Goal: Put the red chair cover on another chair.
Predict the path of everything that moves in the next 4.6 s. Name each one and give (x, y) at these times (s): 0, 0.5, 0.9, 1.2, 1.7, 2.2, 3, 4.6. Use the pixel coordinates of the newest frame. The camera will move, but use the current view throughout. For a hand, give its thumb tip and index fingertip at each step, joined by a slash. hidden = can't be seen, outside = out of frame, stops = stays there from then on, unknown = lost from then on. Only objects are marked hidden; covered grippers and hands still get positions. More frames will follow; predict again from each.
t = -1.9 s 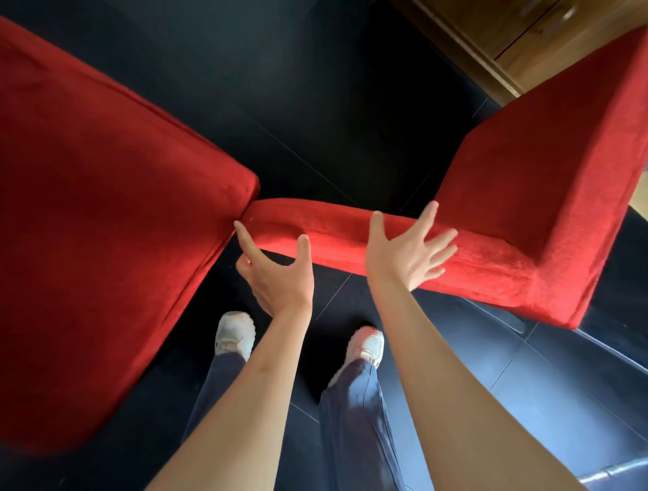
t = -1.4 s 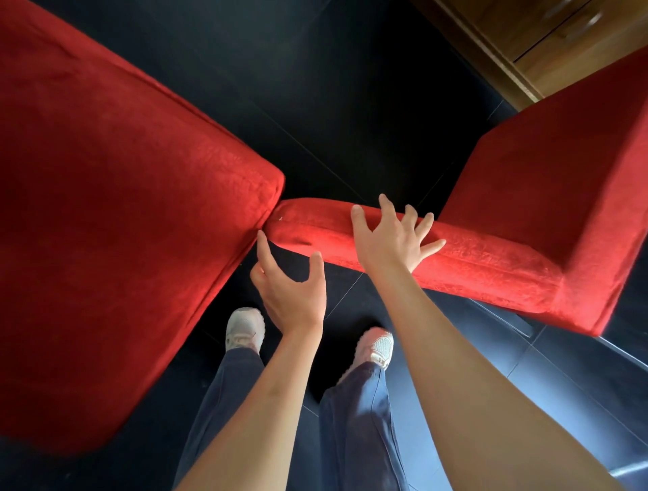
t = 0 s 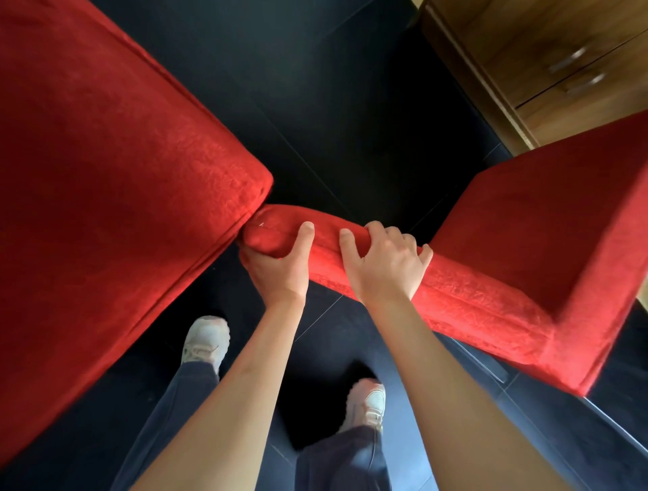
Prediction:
red-covered chair: (476, 275) (486, 292) (491, 313) (490, 315) (483, 312) (463, 315) (491, 360) outside
left hand: (309, 220)/(255, 223) (319, 242)/(262, 238) (323, 280)/(270, 270) (315, 278)/(265, 258) (308, 271)/(280, 255) (299, 267)/(282, 254) (307, 294)/(302, 289) outside
right hand: (347, 227)/(364, 236) (357, 248)/(373, 258) (361, 280)/(378, 279) (360, 277)/(377, 277) (352, 277)/(375, 253) (350, 277)/(372, 272) (377, 298)/(394, 302) outside

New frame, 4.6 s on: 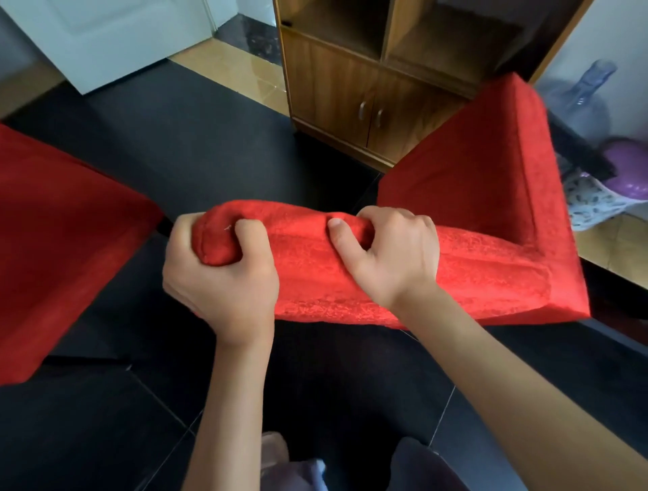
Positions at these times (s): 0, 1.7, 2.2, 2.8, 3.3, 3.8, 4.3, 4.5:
red-covered chair: (446, 243) (619, 289) (641, 289) outside outside outside outside outside
right hand: (335, 215)/(356, 238) outside unknown

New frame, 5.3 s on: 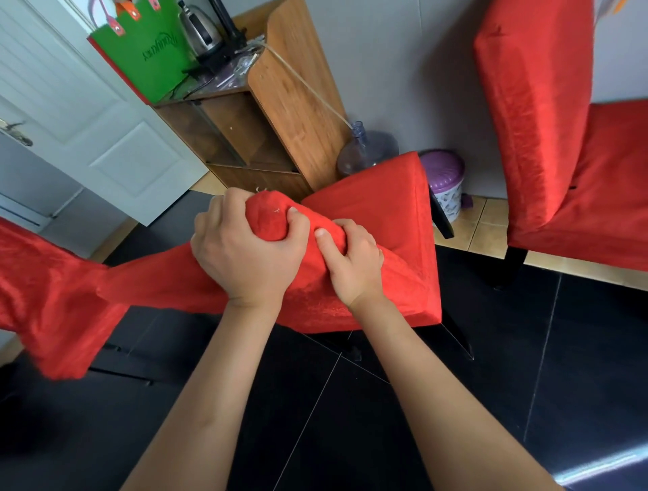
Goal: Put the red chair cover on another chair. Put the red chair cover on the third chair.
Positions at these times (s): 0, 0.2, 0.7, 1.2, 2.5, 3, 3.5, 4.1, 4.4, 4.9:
red-covered chair: (329, 263) (333, 264) (339, 264) (342, 268) (350, 271) (350, 271) (350, 271) (350, 271) (350, 271) hidden
left hand: (292, 207)/(258, 209) (324, 207)/(288, 207) (368, 218)/(331, 216) (421, 252)/(382, 244) (412, 239)/(380, 215) (330, 189)/(292, 136) outside unknown
right hand: (317, 226)/(319, 222) (347, 227)/(342, 221) (391, 235)/(374, 229) (422, 265)/(410, 252) (449, 261)/(449, 237) (475, 234)/(486, 191) unknown

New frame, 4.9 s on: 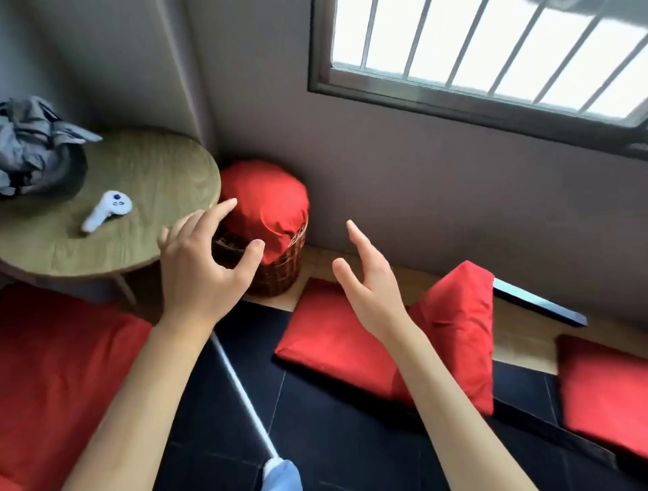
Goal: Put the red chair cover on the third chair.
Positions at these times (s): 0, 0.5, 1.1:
left hand: (258, 239)/(238, 206) (435, 311)/(406, 269) (375, 302)/(365, 277)
right hand: (336, 259)/(347, 220) (509, 342)/(518, 298) (414, 335)/(439, 314)

